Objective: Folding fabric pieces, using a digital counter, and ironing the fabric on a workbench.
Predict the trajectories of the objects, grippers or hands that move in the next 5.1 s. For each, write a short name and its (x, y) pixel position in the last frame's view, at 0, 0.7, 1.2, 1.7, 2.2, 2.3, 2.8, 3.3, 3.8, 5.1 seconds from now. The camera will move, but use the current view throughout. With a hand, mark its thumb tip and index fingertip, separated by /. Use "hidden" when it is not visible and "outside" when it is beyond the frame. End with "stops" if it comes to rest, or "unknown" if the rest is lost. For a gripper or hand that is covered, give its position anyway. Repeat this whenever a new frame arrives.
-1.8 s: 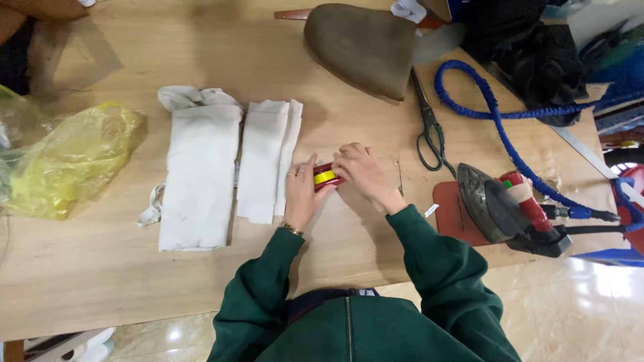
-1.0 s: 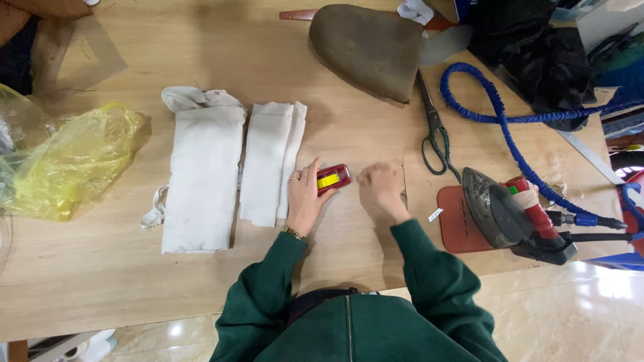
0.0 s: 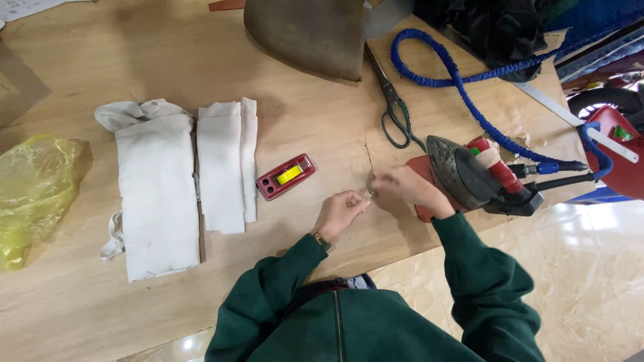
strip of clear tape: (368, 194) (364, 193) (364, 194) (375, 191) (366, 184) (368, 182) (370, 180) stops
left hand: (370, 203)/(370, 204) (353, 204)/(359, 199) (363, 202)/(368, 190) (363, 215)/(359, 205) (369, 226)/(369, 201) (372, 228)/(370, 198) (374, 229)/(370, 197) (373, 228)/(370, 197) (374, 229)/(371, 199) (376, 237)/(367, 208)
right hand: (372, 185)/(372, 186) (377, 156)/(380, 155) (369, 182)/(363, 181) (384, 184)/(386, 182) (369, 177)/(371, 174) (370, 176)/(372, 173) (372, 171)/(375, 168) (369, 169)/(374, 167) (372, 167)/(385, 163) (364, 190)/(381, 164)

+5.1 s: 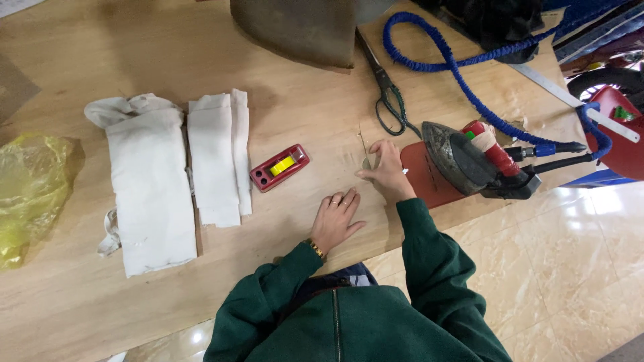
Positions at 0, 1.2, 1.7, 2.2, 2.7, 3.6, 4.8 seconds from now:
left hand: (367, 224)/(358, 196) (366, 207)/(361, 177) (358, 179)/(354, 155) (306, 181)/(288, 160) (294, 176)/(269, 151) (313, 180)/(297, 155) (356, 178)/(355, 179)
right hand: (355, 177)/(371, 151) (360, 136)/(374, 133) (368, 203)/(368, 188) (317, 169)/(308, 157) (286, 155)/(289, 152) (375, 179)/(376, 179) (372, 184)/(375, 179)

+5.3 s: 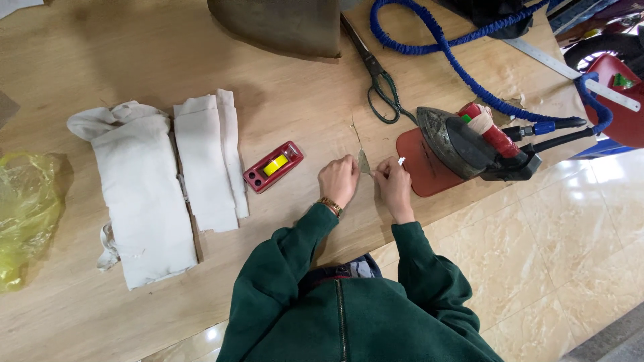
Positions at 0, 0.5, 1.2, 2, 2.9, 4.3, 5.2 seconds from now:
strip of clear tape: hidden hidden hidden hidden hidden (317, 173) (542, 173)
left hand: (357, 170)/(353, 170) (346, 167)/(341, 158) (349, 184)/(349, 165) (359, 187)/(355, 165) (290, 175)/(265, 153) (288, 178)/(268, 157) (423, 102)/(432, 91)
right hand: (372, 173)/(379, 171) (388, 176)/(398, 177) (350, 200)/(361, 172) (356, 204)/(372, 178) (281, 152)/(283, 148) (324, 173)/(327, 172) (546, 174)/(544, 173)

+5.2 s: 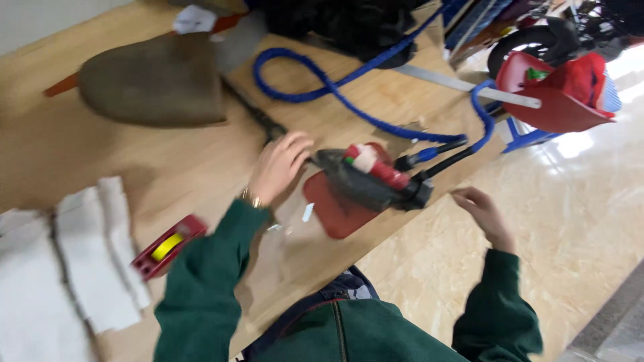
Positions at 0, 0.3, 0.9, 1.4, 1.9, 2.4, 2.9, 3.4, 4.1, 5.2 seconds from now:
strip of clear tape: (449, 194) (415, 139) (401, 124) (406, 125) (408, 128) (406, 129) (412, 121) (410, 122) (403, 123) (403, 123)
left hand: (307, 153)/(312, 141) (351, 125)/(366, 113) (388, 119)/(396, 112) (379, 128)/(401, 128) (378, 128)/(398, 129) (380, 128)/(396, 132) (377, 126)/(394, 133) (383, 127)/(399, 132) (373, 127)/(387, 131) (364, 134)/(382, 137)
right hand: (451, 195)/(451, 193) (427, 159)/(427, 151) (405, 126)/(407, 125) (409, 132)/(412, 130) (410, 131)/(413, 129) (410, 133)/(412, 132) (431, 110)/(431, 112) (403, 111)/(422, 125) (403, 140)/(416, 128) (400, 146)/(413, 137)

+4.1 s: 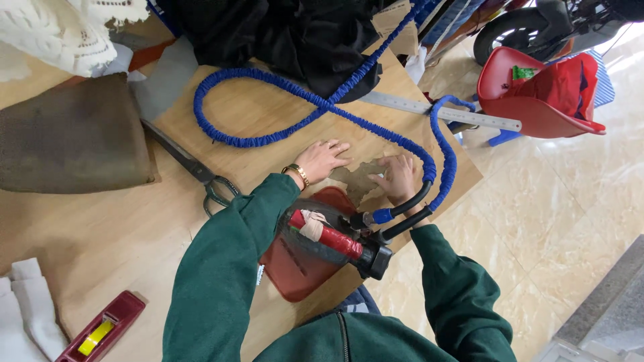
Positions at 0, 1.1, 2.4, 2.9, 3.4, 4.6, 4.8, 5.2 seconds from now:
small white scrap: (383, 176) (382, 179) (395, 173) (403, 180) stops
left hand: (333, 161)/(349, 163) (323, 169)/(344, 171) (324, 171)/(346, 171) (325, 171)/(347, 171) (324, 172)/(347, 171) (300, 173)/(316, 170) (299, 176)/(316, 172) (303, 178)/(327, 176)
right hand: (365, 176)/(379, 161) (363, 180)/(377, 170) (386, 169)/(388, 158) (394, 165)/(390, 158) (364, 192)/(370, 177) (350, 173)/(356, 164) stops

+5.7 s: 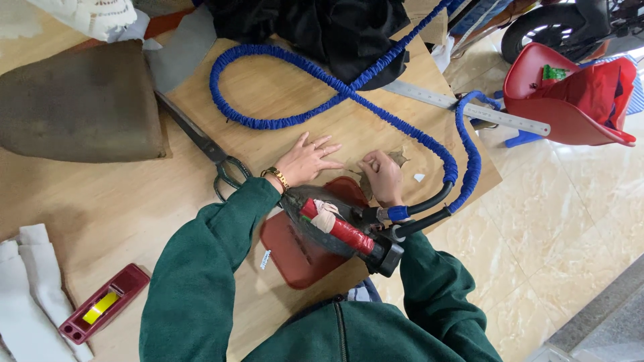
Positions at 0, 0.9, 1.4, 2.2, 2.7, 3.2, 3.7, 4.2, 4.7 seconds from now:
red tape dispenser with yellow roll: (105, 304) (105, 304) (116, 296) (130, 289) (136, 281) (122, 293) stops
strip of clear tape: hidden hidden hidden (91, 308) (194, 269) (383, 312) (404, 188) (361, 158) (359, 154)
left hand: (318, 167)/(342, 167) (143, 331)/(127, 317) (136, 307)/(92, 297) (140, 305)/(103, 291) (141, 302)/(107, 289) (140, 275)/(139, 258) (331, 156)/(353, 164) (336, 154)/(356, 163) (338, 156)/(356, 164)
right hand: (360, 165)/(366, 160) (230, 313)/(222, 304) (106, 296)/(114, 287) (84, 291)/(95, 297) (196, 269)/(205, 267) (400, 311)/(400, 320) (407, 197)/(410, 193) (364, 150)/(365, 154) (368, 157)/(372, 160)

